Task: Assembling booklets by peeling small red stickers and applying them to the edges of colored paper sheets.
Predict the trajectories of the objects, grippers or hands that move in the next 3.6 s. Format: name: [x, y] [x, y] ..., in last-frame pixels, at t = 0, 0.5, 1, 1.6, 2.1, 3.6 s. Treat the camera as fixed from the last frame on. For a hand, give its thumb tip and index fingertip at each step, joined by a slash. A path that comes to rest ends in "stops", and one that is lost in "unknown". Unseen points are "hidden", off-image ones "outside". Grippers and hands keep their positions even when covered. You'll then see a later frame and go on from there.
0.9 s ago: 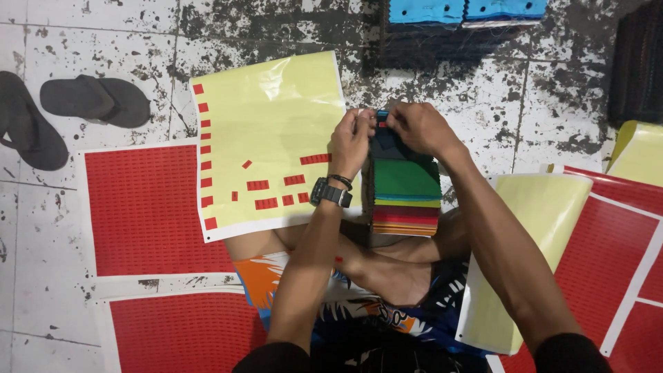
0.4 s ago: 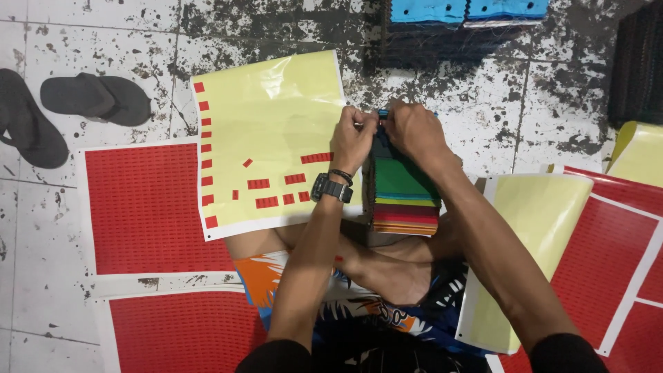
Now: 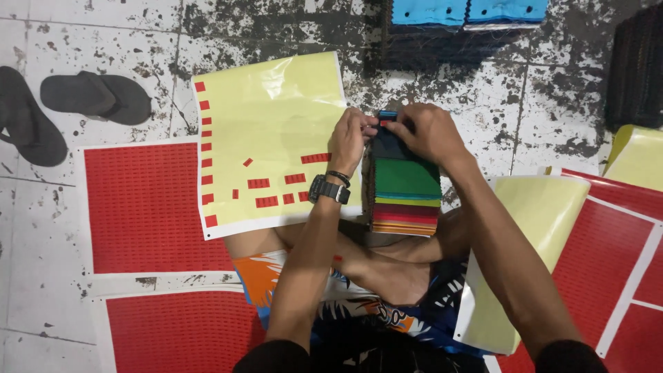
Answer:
left hand: [357, 115]/[366, 125] [356, 116]/[366, 109] [367, 118]/[366, 108] [370, 116]/[376, 107] [370, 118]/[371, 105] [378, 125]/[379, 105]
right hand: [390, 130]/[401, 128] [397, 134]/[395, 130] [394, 128]/[395, 117] [394, 134]/[387, 124] [386, 123]/[385, 121] [384, 129]/[377, 130]

